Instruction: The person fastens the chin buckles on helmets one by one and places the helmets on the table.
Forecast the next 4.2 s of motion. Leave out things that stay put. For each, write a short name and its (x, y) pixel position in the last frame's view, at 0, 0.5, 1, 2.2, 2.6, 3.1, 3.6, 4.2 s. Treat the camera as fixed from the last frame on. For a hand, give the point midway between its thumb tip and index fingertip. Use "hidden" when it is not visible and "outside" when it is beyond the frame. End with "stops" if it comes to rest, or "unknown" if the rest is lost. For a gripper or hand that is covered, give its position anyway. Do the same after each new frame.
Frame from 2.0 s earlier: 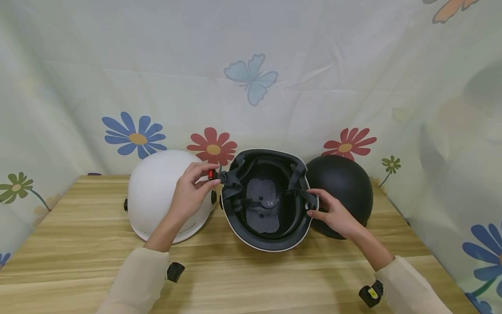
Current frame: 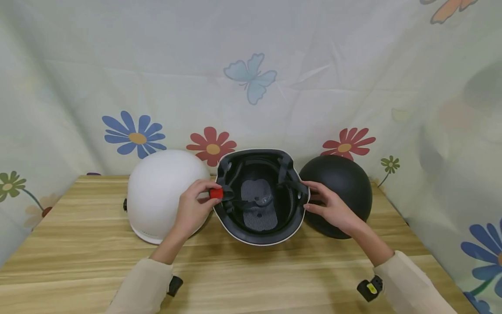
white helmet with black lining and red chin buckle: (260, 197) (260, 197) (259, 196) (264, 200) stops
left hand: (217, 191) (217, 192) (218, 192) (224, 204) (223, 207) (229, 210) (229, 212) (225, 211)
right hand: (296, 194) (301, 184) (289, 193) (264, 210) (259, 208) (254, 208) (250, 209) (251, 204)

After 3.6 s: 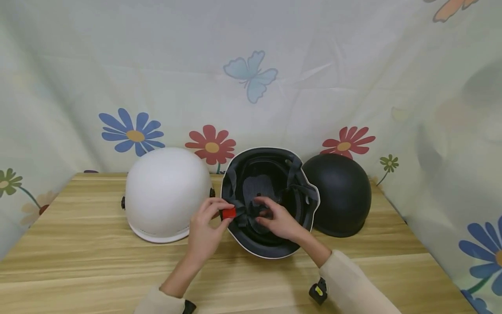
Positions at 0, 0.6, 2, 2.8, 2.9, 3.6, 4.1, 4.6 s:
white helmet with black lining and red chin buckle: (268, 202) (266, 201) (258, 192) (261, 187) stops
left hand: (229, 212) (225, 211) (222, 207) (224, 199) (224, 199) (235, 193) (242, 194) (244, 194)
right hand: (250, 208) (251, 204) (265, 205) (273, 202) (274, 199) (276, 192) (270, 191) (264, 194)

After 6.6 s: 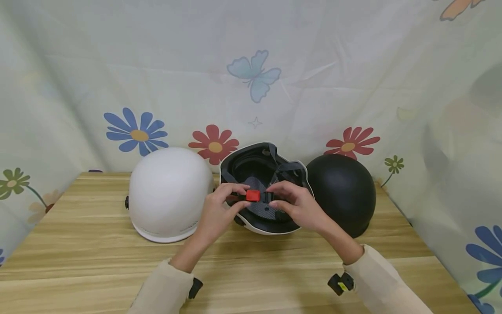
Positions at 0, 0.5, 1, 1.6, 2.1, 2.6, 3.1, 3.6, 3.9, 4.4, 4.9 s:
left hand: (244, 197) (245, 196) (244, 195) (245, 191) (246, 193) (247, 194) (246, 197) (243, 199) (241, 198) (234, 202) (229, 205)
right hand: (264, 197) (264, 199) (263, 198) (263, 195) (261, 195) (261, 196) (261, 201) (265, 204) (270, 205) (271, 212) (270, 220)

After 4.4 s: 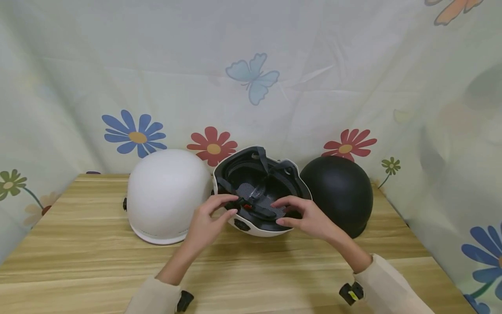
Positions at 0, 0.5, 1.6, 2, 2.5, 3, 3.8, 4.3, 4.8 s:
left hand: (233, 204) (228, 206) (220, 210) (222, 212) (222, 212) (221, 211) (219, 205) (223, 204) (225, 205)
right hand: (270, 213) (269, 221) (262, 227) (261, 224) (261, 216) (263, 203) (270, 182) (272, 183) (274, 191)

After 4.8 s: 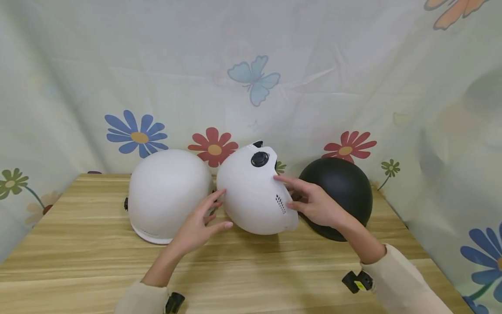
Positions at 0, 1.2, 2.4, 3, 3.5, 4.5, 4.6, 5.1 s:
white helmet with black lining and red chin buckle: (256, 188) (268, 187) (259, 191) (262, 193) (262, 198) (257, 199) stops
right hand: (275, 191) (294, 180) (292, 184) (291, 189) (291, 199) (285, 209) stops

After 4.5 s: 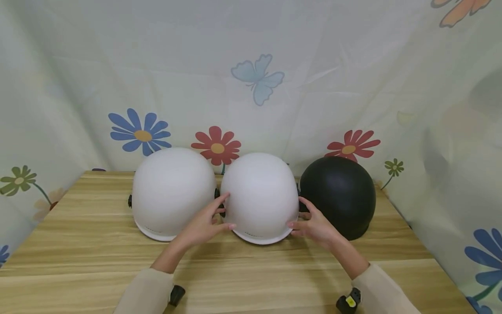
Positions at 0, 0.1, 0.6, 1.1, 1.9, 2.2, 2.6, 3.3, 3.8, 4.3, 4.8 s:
left hand: (228, 207) (229, 207) (229, 203) (229, 200) (224, 208) (217, 211) (206, 221) (172, 218) (147, 214) (135, 215) (136, 216)
right hand: (288, 207) (287, 207) (286, 207) (285, 205) (287, 206) (286, 209) (283, 212) (263, 222) (254, 226) (238, 226) (228, 224)

